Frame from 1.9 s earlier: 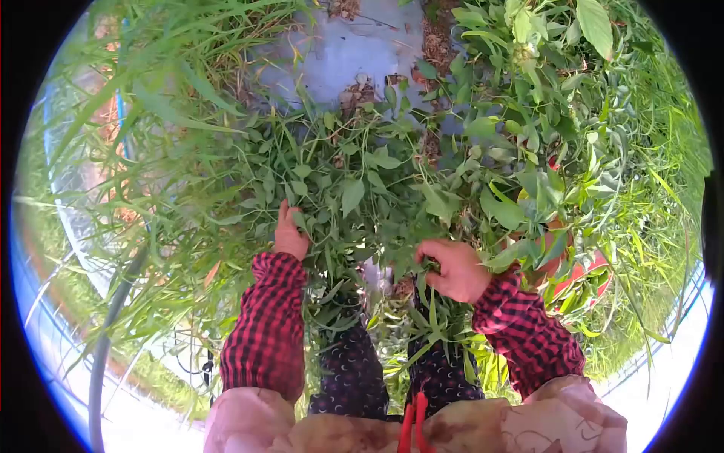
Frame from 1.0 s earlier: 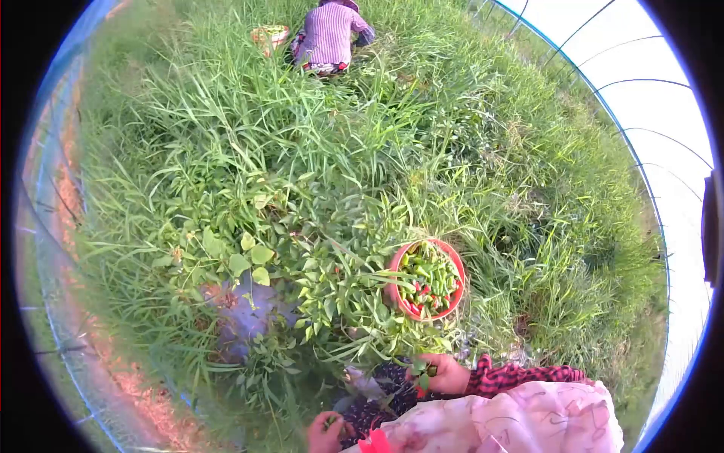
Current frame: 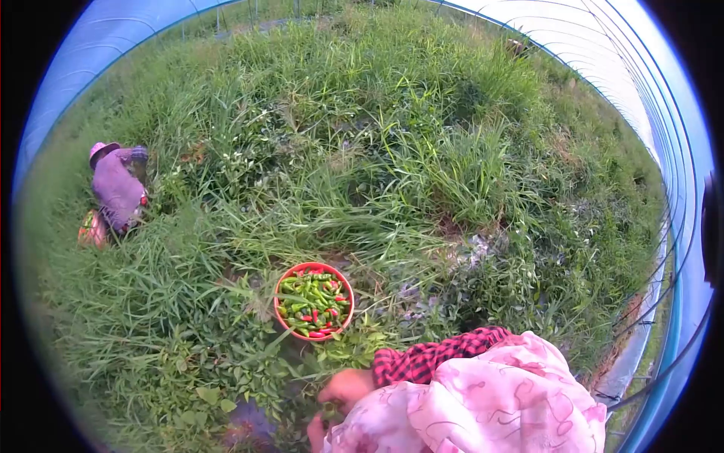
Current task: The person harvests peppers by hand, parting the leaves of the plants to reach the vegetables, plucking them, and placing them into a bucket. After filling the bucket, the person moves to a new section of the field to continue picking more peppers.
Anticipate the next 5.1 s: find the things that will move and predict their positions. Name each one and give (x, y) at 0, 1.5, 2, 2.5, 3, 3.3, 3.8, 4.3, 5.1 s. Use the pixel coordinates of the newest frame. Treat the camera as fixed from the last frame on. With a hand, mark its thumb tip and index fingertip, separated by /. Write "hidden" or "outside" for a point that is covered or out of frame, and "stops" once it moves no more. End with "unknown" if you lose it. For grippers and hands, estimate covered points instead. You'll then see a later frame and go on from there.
handful of red and green peppers: hidden (361, 336) (365, 332) (365, 335) (375, 335) (376, 341) (380, 325) (343, 296) (299, 294)
green peppers with a leaf: hidden (320, 327) (342, 313) (347, 316) (352, 312) (352, 307) hidden hidden hidden
left hand: (336, 419)/(329, 409) (336, 328)/(327, 326) (361, 320)/(353, 313) (373, 323)/(360, 310) (381, 322)/(369, 306) (382, 321)/(365, 307) (304, 368)/(324, 375) (331, 441)/(347, 446) outside
right hand: (343, 410)/(332, 405) (361, 324)/(352, 323) (369, 314)/(355, 314) (369, 317)/(360, 320) (377, 316)/(369, 320) (379, 331)/(358, 325) (367, 319)/(358, 313) (332, 286)/(330, 283) (306, 280)/(310, 276)

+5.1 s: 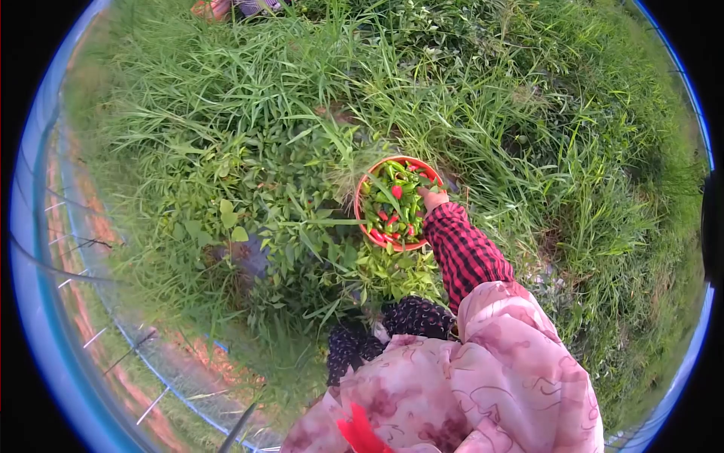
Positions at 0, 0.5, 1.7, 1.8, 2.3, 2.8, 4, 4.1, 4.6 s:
left hand: (316, 381)/(323, 389) (319, 380)/(324, 389) (327, 391)/(331, 398) (327, 392)/(332, 399) (328, 396)/(330, 401) (330, 389)/(333, 389) (285, 343)/(289, 345) (270, 335)/(276, 339) (238, 306)/(243, 310)
right hand: (417, 188)/(422, 186) (441, 202)/(452, 205) (412, 238)/(410, 233) (414, 238)/(411, 234) (465, 273)/(475, 250) (489, 306)/(492, 309) (491, 280)/(490, 282) (462, 275)/(462, 276) (359, 261)/(360, 256)

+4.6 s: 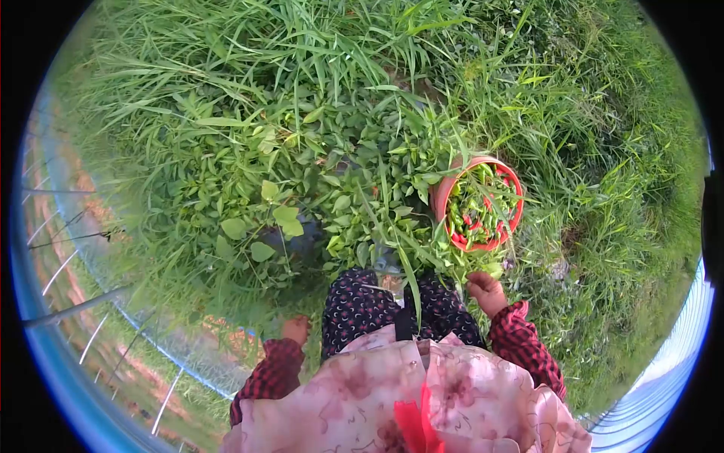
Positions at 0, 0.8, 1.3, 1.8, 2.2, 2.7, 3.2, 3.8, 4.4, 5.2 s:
small red and green peppers: hidden hidden hidden hidden hidden hidden (392, 215) (368, 207) hidden hidden
leafy pepper plant: (368, 215) (368, 215) (385, 193) (368, 195) (368, 214) (366, 214) (368, 218) (371, 218) (383, 221) (404, 230)
left hand: (305, 319)/(308, 320) (369, 221)/(368, 215) (365, 233)/(362, 223) (349, 213)/(351, 210) (387, 241)/(383, 229) (361, 191)/(355, 192) (361, 207)/(357, 204) (378, 232)/(374, 225) (365, 205)/(366, 199) (386, 219)/(390, 211)
right hand: (468, 286)/(467, 280) (463, 283)/(462, 275) (406, 155)/(407, 131) (381, 207)/(377, 203) (389, 192)/(381, 190) (389, 204)/(388, 204) (387, 211)/(391, 207) (378, 213)/(368, 207) (402, 225)/(388, 216) (389, 237)/(383, 232)

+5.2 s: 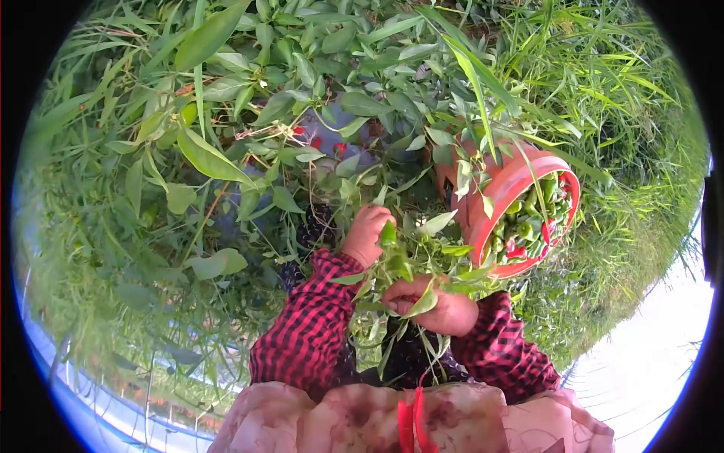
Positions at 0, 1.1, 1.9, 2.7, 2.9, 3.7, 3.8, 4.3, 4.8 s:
leafy pepper plant: (402, 226) (404, 243) (421, 242) (396, 205) (379, 193) (376, 170) (380, 168) (379, 189) (377, 193)
left hand: (385, 234)/(393, 223) (412, 232)/(414, 227) (412, 245)/(427, 238) (408, 230)/(416, 219) (402, 241)/(410, 235) (389, 196)/(397, 194) (387, 189)/(395, 183) (397, 191)/(398, 189) (391, 199)/(391, 196)
right hand: (399, 308)/(389, 295) (452, 322)/(441, 316) (449, 312)/(452, 299) (508, 268)/(510, 255) (430, 144)/(422, 139) (429, 141)/(428, 125) (422, 166)/(420, 146) (392, 244)/(392, 211) (392, 273)/(386, 239)

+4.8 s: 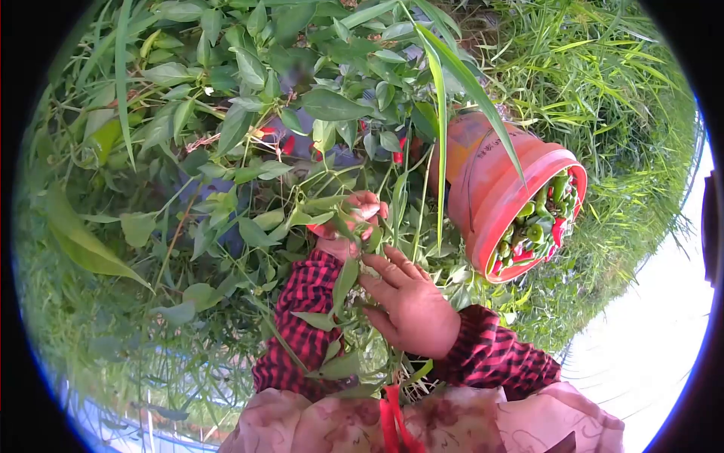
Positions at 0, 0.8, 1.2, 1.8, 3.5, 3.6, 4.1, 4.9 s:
small red peppers: (399, 152) (409, 147) (426, 182) (414, 253) hidden hidden hidden hidden
leafy pepper plant: (356, 204) (350, 210) (358, 214) (366, 201) (327, 169) (330, 165) (341, 169) (327, 169)
left hand: (373, 207)/(373, 204) (352, 200)/(361, 201) (383, 211)/(383, 216) (405, 227)/(395, 224) (409, 249)/(405, 235) (412, 250)/(409, 233) (333, 190)/(319, 174) (324, 190)/(321, 192)
right hand: (380, 302)/(371, 263) (387, 150)/(388, 146) (408, 170)/(408, 170) (403, 262)/(402, 246) (325, 180)/(328, 158) (337, 189)/(336, 163) (361, 228)/(356, 185) (378, 85)/(372, 85)

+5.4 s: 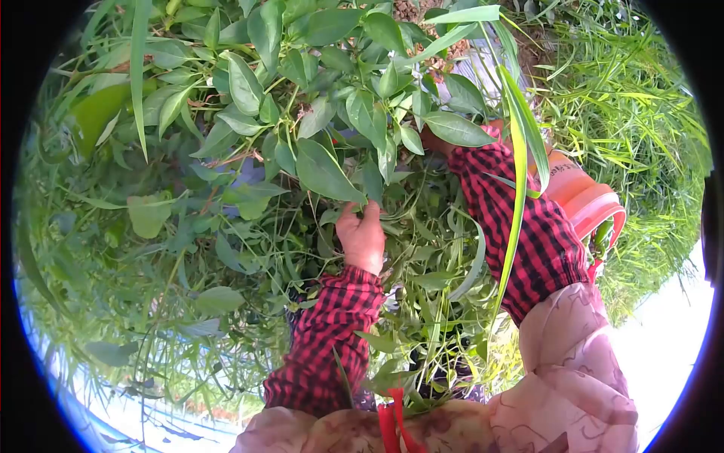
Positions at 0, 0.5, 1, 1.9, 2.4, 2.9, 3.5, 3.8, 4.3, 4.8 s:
red pepper: hidden (442, 155) (492, 173) (427, 145) (475, 129) (519, 167) (578, 234) (600, 231) hidden hidden
leafy pepper plant: (368, 176) (369, 174) (378, 175) (385, 183) (394, 189) (412, 200) (428, 206) (432, 208) (388, 204) (377, 208)
left hand: (372, 196)/(369, 194) (367, 193)/(369, 196) (381, 196)/(381, 197) (422, 216)/(409, 205) (395, 211)/(386, 199) (428, 241)/(414, 241) (436, 244)/(428, 235) (442, 251)/(439, 238) (445, 253)/(447, 229) (442, 253)/(441, 239)
right hand: (415, 113)/(417, 102) (425, 172)/(428, 152) (456, 163)/(467, 154) (411, 163)/(406, 133) (460, 131)/(436, 128) (509, 121)/(489, 122) (553, 222)/(550, 218) (577, 221)/(558, 198) (373, 150)/(377, 144) (345, 171)/(347, 161)

